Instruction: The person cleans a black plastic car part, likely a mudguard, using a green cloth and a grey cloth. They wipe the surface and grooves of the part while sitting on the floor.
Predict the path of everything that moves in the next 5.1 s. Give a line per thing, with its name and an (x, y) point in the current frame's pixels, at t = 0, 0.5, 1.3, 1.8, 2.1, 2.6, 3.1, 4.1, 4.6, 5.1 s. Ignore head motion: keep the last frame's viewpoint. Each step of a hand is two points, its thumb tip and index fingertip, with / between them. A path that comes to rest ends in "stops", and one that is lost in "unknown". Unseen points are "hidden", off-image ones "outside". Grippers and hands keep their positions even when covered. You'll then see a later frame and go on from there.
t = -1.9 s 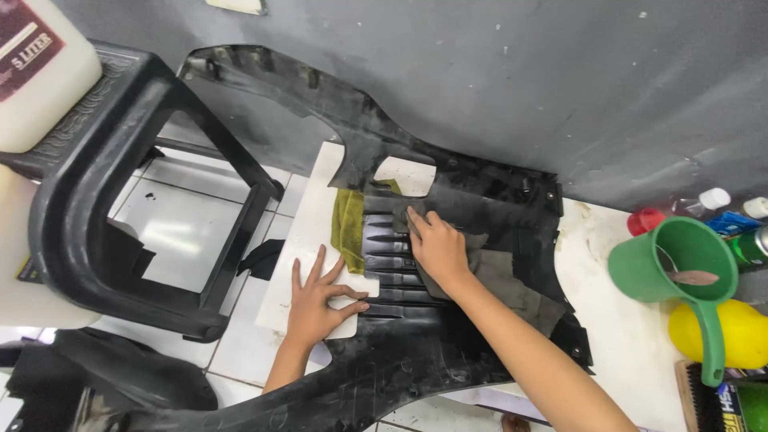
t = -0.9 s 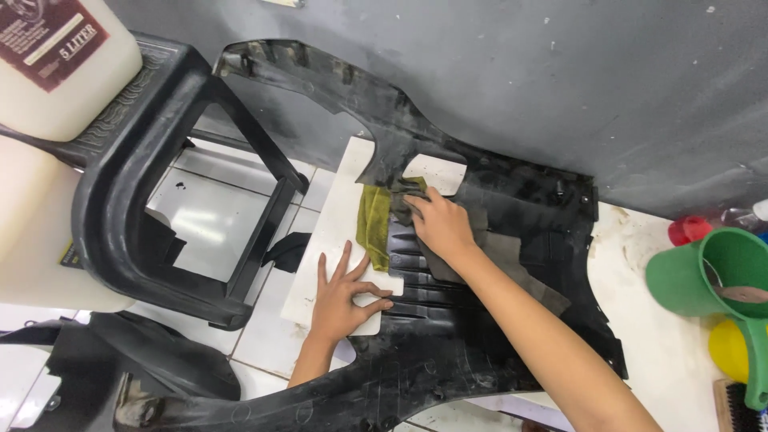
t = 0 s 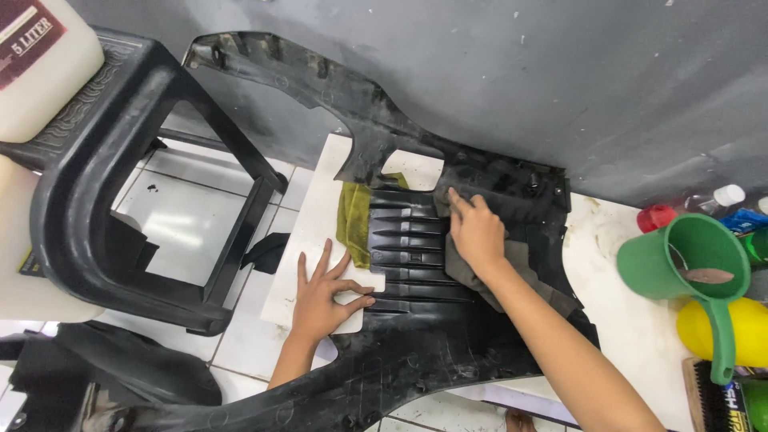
grey cloth: (492, 258) (486, 245) (489, 238) (489, 240) (487, 242) (498, 239) (504, 248) (550, 289) (564, 305) (559, 302)
right hand: (455, 213)/(452, 196) (461, 204)/(451, 187) (449, 199)/(439, 176) (448, 203)/(434, 185) (448, 205)/(433, 188) (458, 200)/(451, 176) (475, 208)/(477, 180) (530, 249)/(514, 232) (552, 276)/(532, 252) (555, 266)/(538, 243)

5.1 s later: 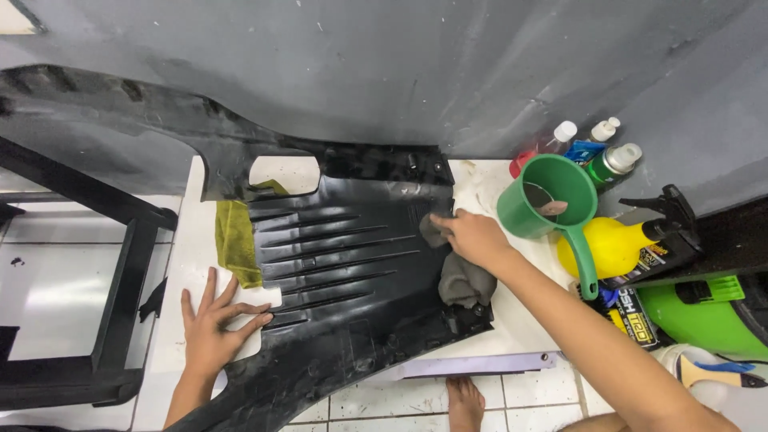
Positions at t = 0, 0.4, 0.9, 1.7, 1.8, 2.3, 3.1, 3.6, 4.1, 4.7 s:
grey cloth: (461, 266) (458, 269) (419, 263) (397, 268) (396, 265) (360, 269) stops
olive green cloth: (236, 241) (236, 241) (236, 241) (236, 241) (236, 241) (236, 241) (234, 243) (237, 234) (244, 240) (295, 232)
right hand: (448, 235)/(431, 217) (434, 274)/(430, 229) (391, 247)/(384, 237) (336, 284)/(320, 265) (327, 265)/(316, 247) (296, 275)/(283, 251) (258, 266)/(256, 261) (262, 275)/(245, 251) (265, 231)/(259, 218) (308, 210)/(311, 198)

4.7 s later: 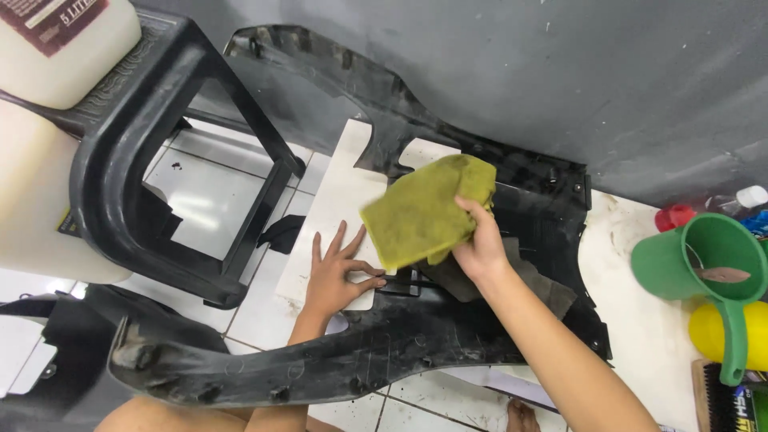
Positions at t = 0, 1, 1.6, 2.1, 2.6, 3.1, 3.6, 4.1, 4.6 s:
black ribbed plastic panel: (456, 257) (456, 257) (456, 257) (456, 257) (456, 257) (456, 257) (454, 224) (452, 216) (464, 214)
olive green cloth: (428, 211) (560, 237) (578, 227) (583, 225) (584, 230) (580, 229) (588, 210) (576, 227) (577, 249)
left hand: (387, 285)/(384, 273) (384, 282)/(383, 271) (370, 280)/(371, 271) (365, 280)/(369, 269) (518, 431)/(509, 417) (475, 345)/(493, 329) (451, 322)/(456, 330) (440, 312)/(447, 316) (440, 310)/(458, 313)
right hand: (454, 195)/(452, 185) (560, 286)/(547, 239) (573, 263)/(575, 221) (566, 247)/(575, 213) (564, 252)/(569, 217) (559, 247)/(569, 215) (560, 224)/(575, 198) (546, 256)/(559, 219) (543, 267)/(553, 243)

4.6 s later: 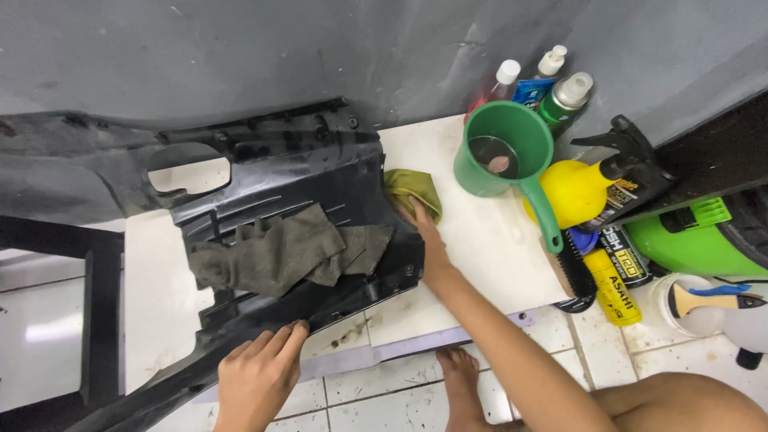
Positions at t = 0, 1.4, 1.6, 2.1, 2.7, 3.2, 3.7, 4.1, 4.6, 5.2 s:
black ribbed plastic panel: (266, 230) (262, 236) (261, 241) (260, 243) (259, 249) (259, 246) (254, 246) (250, 254) (250, 255) (250, 270)
olive green cloth: (412, 194) (421, 282) (382, 323) (366, 329) (344, 348) (371, 340) (416, 301) (421, 269) (410, 220) (406, 195)
left hand: (281, 339)/(299, 332) (277, 330)/(296, 334) (286, 336)/(304, 327) (293, 337)/(308, 328) (304, 337)/(314, 324) (301, 341)/(315, 326) (264, 347)/(287, 346) (268, 359)/(288, 349) (274, 358)/(287, 352) (279, 388)/(284, 378)
right hand: (388, 228)/(391, 199) (398, 316)/(397, 281) (380, 355)/(376, 315) (365, 374)/(357, 332) (346, 390)/(331, 353) (372, 380)/(373, 334) (396, 318)/(395, 289) (429, 296)/(408, 255) (423, 241)/(392, 209) (421, 216)/(382, 193)

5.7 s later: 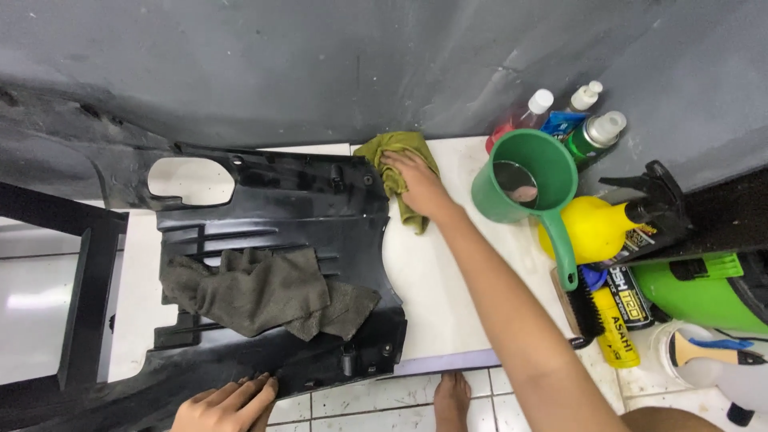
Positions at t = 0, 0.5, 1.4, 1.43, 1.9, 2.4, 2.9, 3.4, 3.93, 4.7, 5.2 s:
black ribbed plastic panel: (250, 271) (249, 263) (260, 267) (263, 267) (265, 270) (265, 270) (272, 275) (268, 281) (270, 279) (273, 274) (282, 269)
grey cloth: (268, 293) (268, 293) (268, 293) (268, 293) (252, 296) (237, 306) (250, 309) (311, 296) (309, 300) (297, 294) (294, 295)
olive green cloth: (400, 170) (407, 177) (438, 261) (440, 261) (436, 267) stops
left hand: (276, 393)/(276, 383) (276, 389)/(278, 378) (290, 384)/(295, 373) (296, 383)/(297, 374) outside outside outside outside outside outside outside
right hand: (414, 187)/(382, 156) (407, 187)/(393, 157) (423, 282)/(435, 243) (423, 284)/(435, 241) (330, 312)/(314, 281) (323, 331)/(302, 271) (336, 328)/(307, 295) (336, 319)/(326, 283) (338, 312)/(329, 278) (337, 306)/(321, 275) (337, 304)/(320, 277)

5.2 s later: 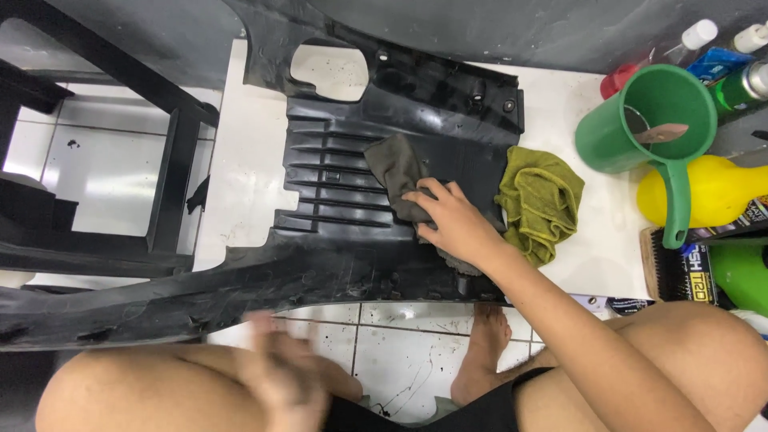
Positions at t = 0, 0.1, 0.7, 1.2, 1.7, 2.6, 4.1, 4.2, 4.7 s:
black ribbed plastic panel: (371, 184) (371, 184) (380, 176) (383, 170) (389, 167) (388, 146) (403, 140) (402, 140) (390, 144)
grey cloth: (416, 198) (416, 199) (421, 231) (426, 243) (412, 259) (416, 242) (429, 250) stops
left hand: (259, 318)/(262, 314) (348, 302)/(337, 296) (373, 298)/(363, 308) (373, 301)/(366, 308) (376, 298)/(375, 285) (386, 281)/(384, 261) (388, 278)/(386, 258) (387, 278)/(384, 260) (384, 269)/(356, 259)
right hand: (420, 227)/(406, 199) (420, 227)/(406, 198) (407, 274)/(393, 245) (401, 284)/(388, 255) (392, 294)/(371, 275) (392, 279)/(379, 257) (404, 289)/(376, 265) (405, 287)/(376, 261) (402, 284)/(377, 255)

